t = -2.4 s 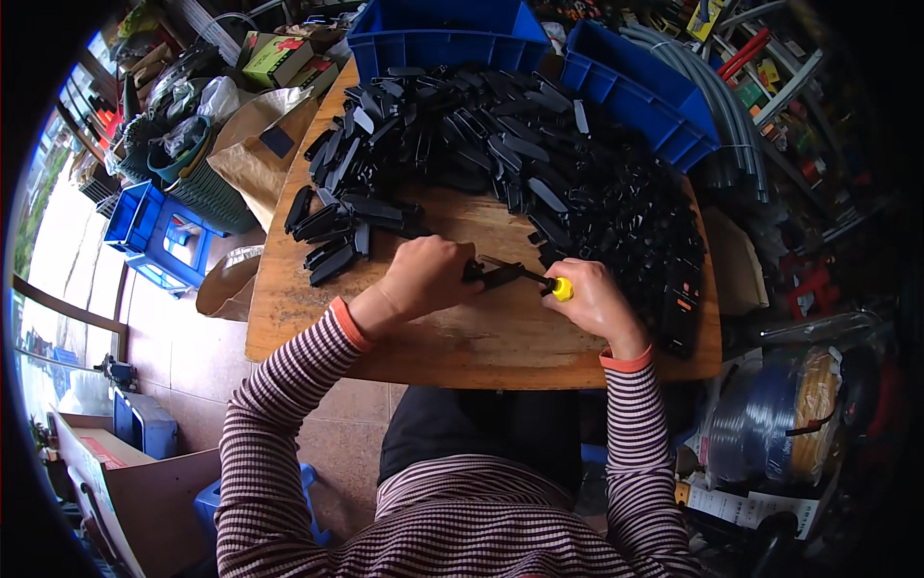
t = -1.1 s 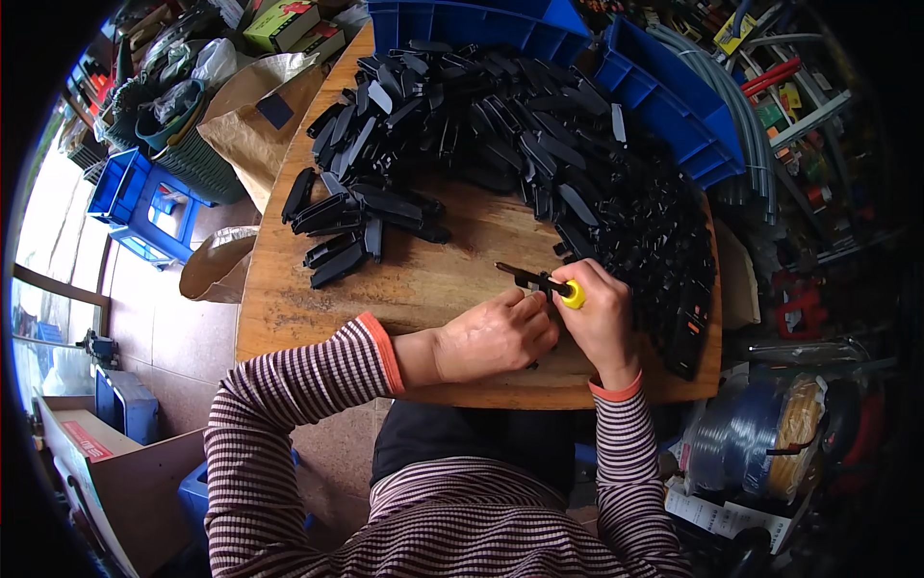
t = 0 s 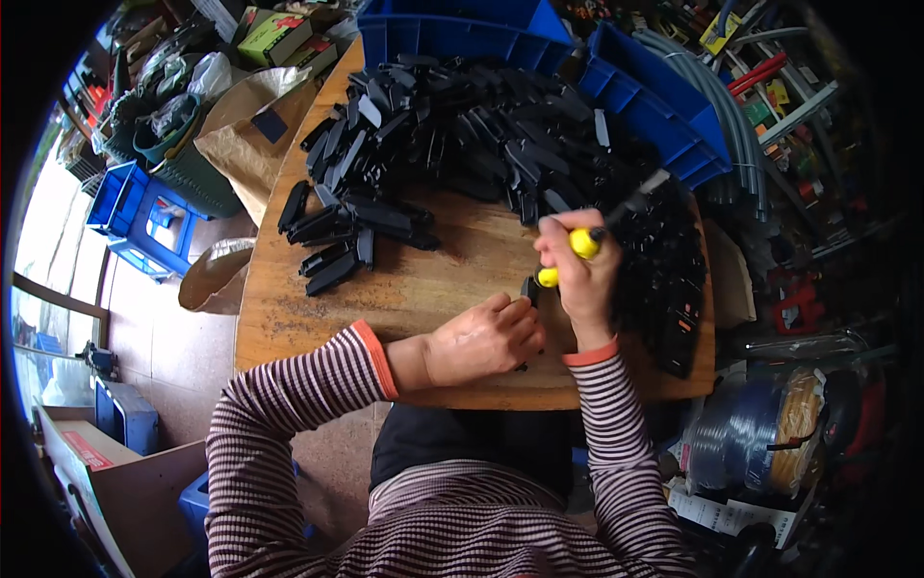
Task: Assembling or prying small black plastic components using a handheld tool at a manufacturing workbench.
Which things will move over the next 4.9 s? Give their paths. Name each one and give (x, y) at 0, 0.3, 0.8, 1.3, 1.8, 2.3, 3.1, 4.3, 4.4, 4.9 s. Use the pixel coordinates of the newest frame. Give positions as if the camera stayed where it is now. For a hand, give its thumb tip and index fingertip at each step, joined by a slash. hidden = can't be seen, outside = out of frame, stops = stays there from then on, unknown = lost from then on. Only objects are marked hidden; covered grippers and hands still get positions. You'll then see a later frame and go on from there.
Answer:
yellow-handled hand tool: (588, 241) (586, 279) (560, 291) (558, 295) (560, 290) (627, 299) (581, 307) (607, 296) (604, 296) (598, 305)
oblong black plastic shell: (528, 301) (524, 327) outside hidden hidden hidden hidden hidden hidden hidden
oblong black plastic shell: hidden hidden hidden hidden hidden (550, 296) (552, 311) (546, 359) (534, 349) hidden
oblong black plastic shell: hidden hidden hidden hidden (499, 309) (499, 309) (499, 309) hidden hidden (550, 315)
left hand: (511, 344)/(529, 328) (511, 322)/(537, 308) outside (408, 90)/(397, 66) (475, 233)/(503, 220) (528, 286)/(551, 283) (526, 358)/(551, 343) (518, 346)/(556, 333) (506, 339)/(546, 324) (514, 341)/(557, 330)
right hand: (562, 224)/(564, 224) (576, 269)/(581, 263) (564, 292)/(566, 281) (558, 297)/(558, 287) (554, 296)/(562, 283) (598, 300)/(612, 292) (570, 306)/(575, 294) (594, 291)/(603, 289) (593, 292)/(601, 288) (586, 301)/(593, 291)

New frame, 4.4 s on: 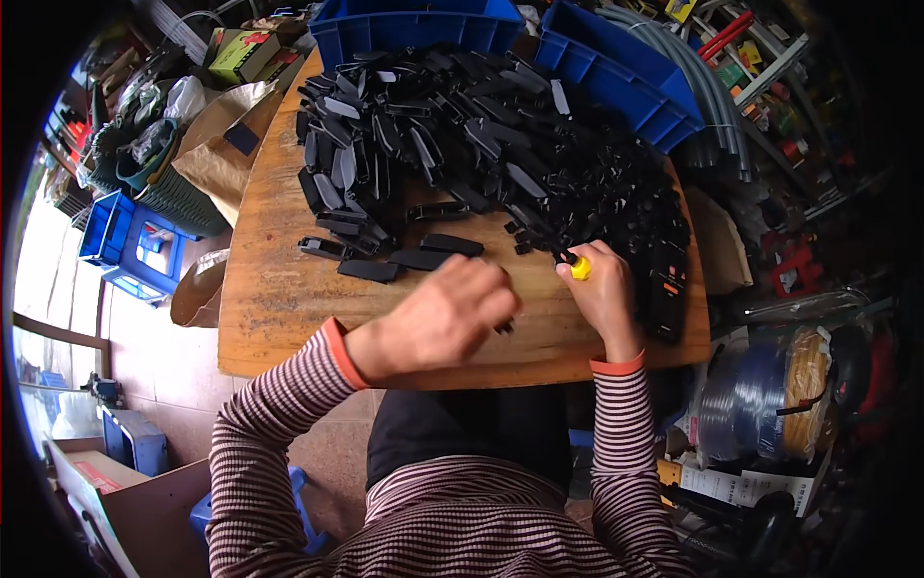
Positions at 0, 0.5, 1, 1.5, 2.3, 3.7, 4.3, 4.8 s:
yellow-handled hand tool: (579, 267) (572, 276) (592, 276) (575, 272) (606, 240) (589, 276) (547, 273) (542, 261)
oblong black plastic shell: (452, 244) (452, 244) (452, 244) (452, 244) (452, 244) (485, 238) (512, 280) (512, 280)
left hand: (474, 318)/(513, 298) (487, 321)/(529, 305) (494, 318)/(516, 291) (508, 322)/(533, 309) (512, 346)/(525, 322) (457, 264)/(465, 250) (500, 342)/(519, 311) (507, 345)/(515, 320)
right hand: (567, 265)/(575, 259) (560, 274)/(565, 263) (565, 270)/(577, 261) (548, 269)/(553, 256) (556, 248)/(560, 235) (568, 285)/(575, 274) (538, 269)/(540, 257) (524, 260)/(527, 248)

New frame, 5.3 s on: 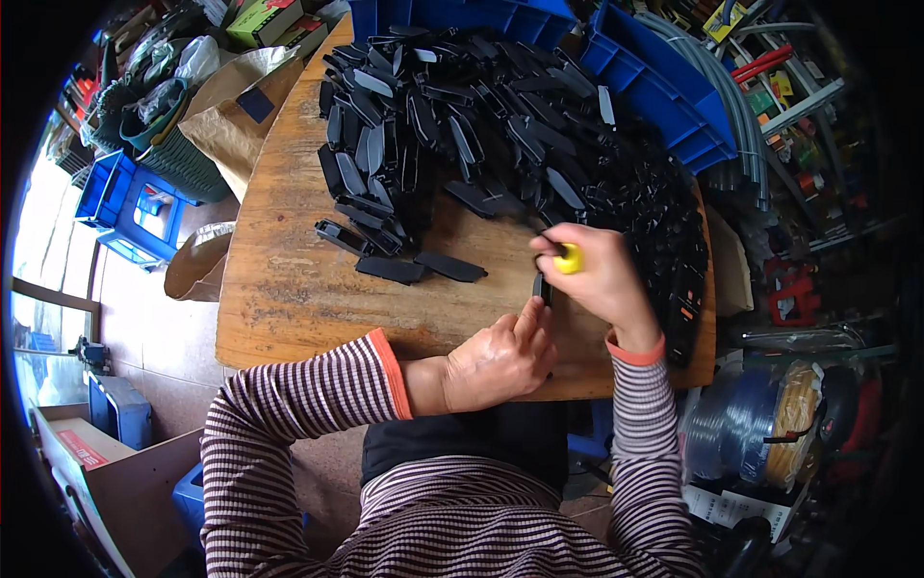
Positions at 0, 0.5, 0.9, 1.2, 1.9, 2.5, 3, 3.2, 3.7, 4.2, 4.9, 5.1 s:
yellow-handled hand tool: (566, 256) (564, 295) (601, 232) (646, 265) (586, 286) (626, 295) (606, 282) (588, 288) (571, 305) (621, 238) (617, 289) (628, 290)
oblong black plastic shell: (541, 292) (542, 288) (546, 290) (544, 280) outside hidden hidden hidden hidden hidden hidden hidden
oblong black plastic shell: (449, 267) (449, 267) (449, 267) (449, 267) (449, 267) (520, 273) (571, 278) (551, 289) (553, 292) (554, 294) hidden hidden
oblong black plastic shell: (472, 199) (472, 199) (472, 199) (472, 199) (472, 199) (472, 199) (472, 199) (472, 199) (472, 199) (472, 199) (494, 201) (499, 202)
left hand: (527, 358)/(533, 336) (528, 355)/(539, 328) (524, 355)/(540, 328) (532, 330)/(553, 310) outside (481, 300)/(511, 283) (531, 329)/(563, 315) (523, 345)/(553, 329) (525, 363)/(545, 342) (529, 354)/(553, 335) (471, 203)/(479, 188) (488, 231)/(498, 216)
right hand: (539, 264)/(543, 251) (556, 289)/(558, 274) (558, 224)/(561, 227) (615, 250)/(620, 249) (569, 284)/(577, 269) (597, 288)/(604, 281) (584, 276)/(594, 270) (570, 279)/(579, 274) (569, 296)/(571, 284) (583, 223)/(585, 229) (599, 291)/(605, 283) (597, 292)/(602, 289)

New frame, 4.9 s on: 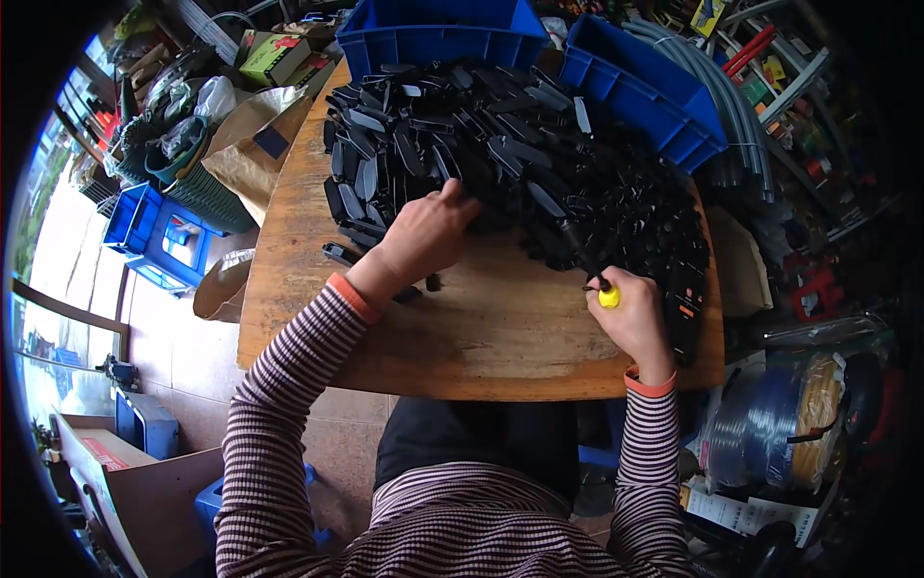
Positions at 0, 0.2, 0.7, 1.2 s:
yellow-handled hand tool: (608, 292) (616, 291) (589, 290) (552, 290)
oblong black plastic shell: (481, 217) (487, 218) (531, 291) (528, 298)
left hand: (461, 221)/(468, 207) (478, 245)/(487, 231) (499, 334)/(537, 324) (512, 349)/(528, 336)
right hand: (589, 295)/(595, 287) (586, 295)/(591, 292) (568, 288)/(575, 281) (543, 287)/(545, 275)

